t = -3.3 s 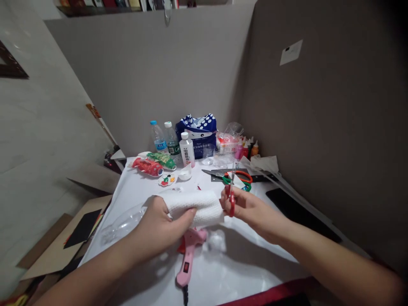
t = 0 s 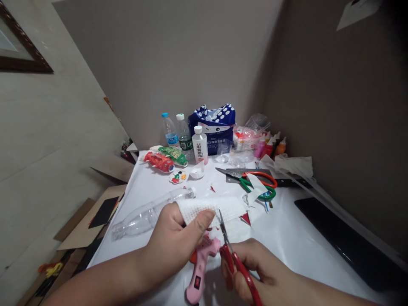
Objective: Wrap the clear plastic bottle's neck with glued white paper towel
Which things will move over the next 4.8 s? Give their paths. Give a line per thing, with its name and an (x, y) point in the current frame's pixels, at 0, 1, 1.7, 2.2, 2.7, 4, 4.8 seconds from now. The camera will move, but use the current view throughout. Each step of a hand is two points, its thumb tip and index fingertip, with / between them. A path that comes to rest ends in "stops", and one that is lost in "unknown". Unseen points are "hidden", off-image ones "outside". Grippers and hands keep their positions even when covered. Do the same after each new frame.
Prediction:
small red-handled scissors: (230, 252) (233, 252) (233, 258) (230, 259) (232, 248) (231, 262) (231, 255)
left hand: (217, 210)/(200, 245) (211, 210)/(211, 248) (210, 206)/(210, 235) (193, 194)/(205, 191) (210, 202)/(215, 201) (203, 205)/(209, 213) (205, 204)/(214, 210)
right hand: (222, 287)/(232, 296) (229, 285)/(250, 295) (226, 287)/outside (231, 289)/(254, 299) (237, 281)/(249, 288) (229, 292)/(258, 302) (227, 285)/(251, 289)

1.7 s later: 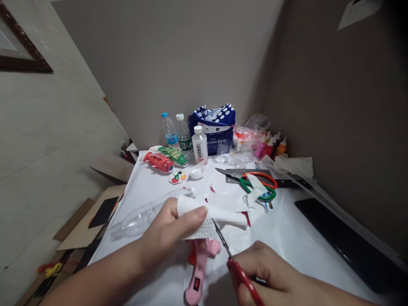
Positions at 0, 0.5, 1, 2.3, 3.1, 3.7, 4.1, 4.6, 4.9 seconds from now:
white paper towel: (209, 218) (209, 209) (212, 210) (213, 214) (213, 216) (206, 212) (202, 212) (208, 215) (206, 214)
small red-handled scissors: (233, 262) (230, 262) (232, 251) (230, 265) (230, 257) (229, 253) stops
left hand: (209, 208)/(209, 237) (192, 196)/(204, 192) (209, 203)/(214, 202) (202, 207)/(207, 215) (204, 205)/(213, 211) (213, 213)/(214, 215) (212, 214)/(210, 219) (214, 220)/(217, 219) (213, 219)/(216, 215)
right hand: (225, 293)/outside (231, 293)/(254, 304) (236, 284)/(248, 291) (228, 296)/outside (226, 289)/(250, 293) (225, 281)/(248, 295) (224, 281)/(247, 290) (221, 289)/(247, 295) (226, 285)/(247, 294)

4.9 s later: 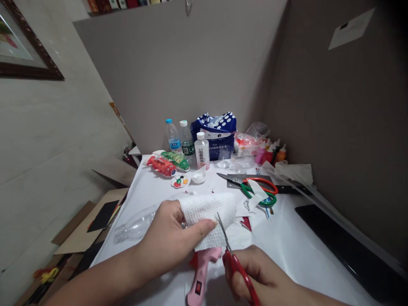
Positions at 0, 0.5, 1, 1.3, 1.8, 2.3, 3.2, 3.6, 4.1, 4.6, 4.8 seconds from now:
small red-handled scissors: (230, 253) (230, 254) (229, 253) (231, 255) (229, 269) (231, 260) (231, 255) (232, 254) (230, 263) (229, 261) (230, 258)
left hand: (215, 221)/(218, 217) (216, 224)/(217, 224) (217, 227)/(219, 222) (218, 231)/(221, 218) (205, 213)/(211, 228) (208, 211)/(220, 219) (216, 219)/(216, 234) (218, 222)/(220, 236) (217, 235)/(223, 237) (211, 215)/(220, 212) (213, 216)/(221, 206)
right hand: (227, 282)/(247, 295) (226, 284)/(247, 296) (228, 287)/(247, 298) (229, 286)/(251, 299) (232, 300)/outside (226, 301)/outside (228, 290)/(250, 305) (227, 286)/(251, 296) (225, 299)/outside (225, 300)/outside (227, 295)/(250, 303)

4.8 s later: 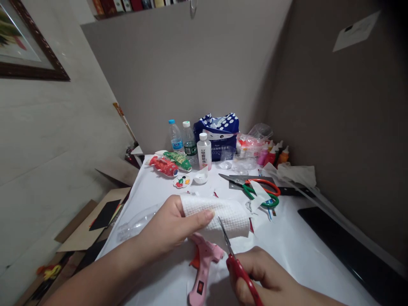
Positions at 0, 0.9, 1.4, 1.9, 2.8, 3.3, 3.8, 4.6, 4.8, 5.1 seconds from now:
left hand: (216, 215)/(224, 206) (219, 222)/(225, 220) (222, 223)/(222, 231) (222, 220)/(225, 232) (224, 217)/(223, 246) (219, 216)/(223, 233) (210, 207)/(211, 219) (224, 215)/(227, 232) (222, 216)/(222, 236) (223, 216)/(223, 241)
right hand: (230, 293)/(253, 303) (226, 286)/(248, 301) (229, 284)/(247, 299) (228, 280)/(250, 301) (233, 279)/(246, 305) (230, 285)/(251, 305) unknown

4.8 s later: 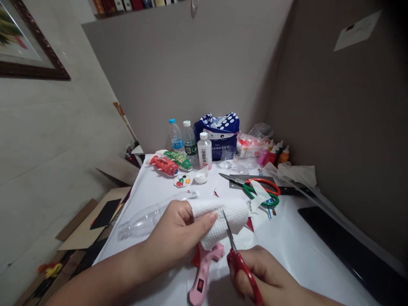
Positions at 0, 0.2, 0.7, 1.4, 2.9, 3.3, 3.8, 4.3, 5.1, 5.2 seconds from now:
small red-handled scissors: (235, 252) (235, 252) (236, 252) (232, 262) (236, 252) stops
left hand: (223, 215)/(223, 235) (224, 215)/(224, 239) (224, 218)/(222, 248) (207, 213)/(216, 216) (228, 221)/(225, 238) (227, 225)/(225, 229) (228, 227)/(224, 226) (225, 226)/(223, 236) (216, 208)/(223, 221) (218, 211)/(226, 219)
right hand: (229, 282)/(253, 300) (228, 277)/(244, 300) (240, 277)/(248, 294) (224, 293)/outside (230, 278)/(244, 297) (233, 281)/(242, 300) (238, 274)/(248, 292) (232, 269)/(251, 294) (229, 281)/(245, 305) (230, 283)/(243, 304)

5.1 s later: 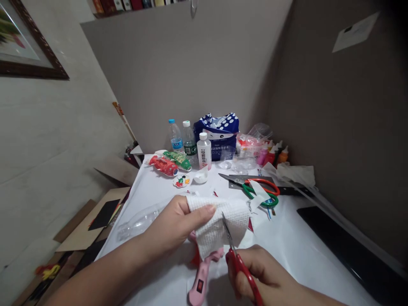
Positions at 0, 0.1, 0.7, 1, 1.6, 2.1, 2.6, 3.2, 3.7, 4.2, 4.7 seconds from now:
white paper towel: (219, 223) (219, 222) (220, 231) (223, 230) (221, 224) (221, 221) (221, 221) (222, 220) (222, 217) (219, 213) (224, 221)
small red-handled scissors: (234, 253) (234, 253) (234, 254) (234, 252) (235, 249) (235, 251) (233, 247) stops
left hand: (216, 208)/(223, 221) (218, 211)/(226, 219) (224, 223)/(223, 240) (228, 224)/(224, 243) (225, 224)/(225, 238) (225, 228)/(228, 232) (220, 209)/(220, 234) (222, 213)/(224, 234) (224, 215)/(230, 217) (224, 215)/(230, 215) (221, 213)/(220, 235)
right hand: (230, 282)/(246, 305) (231, 284)/(244, 305) (234, 281)/outside (235, 276)/(241, 305) (241, 270)/(253, 293) (236, 276)/(255, 295) (237, 269)/(246, 287) (230, 264)/(251, 283) (238, 264)/(248, 284) (228, 268)/(252, 287) (239, 264)/(251, 287)

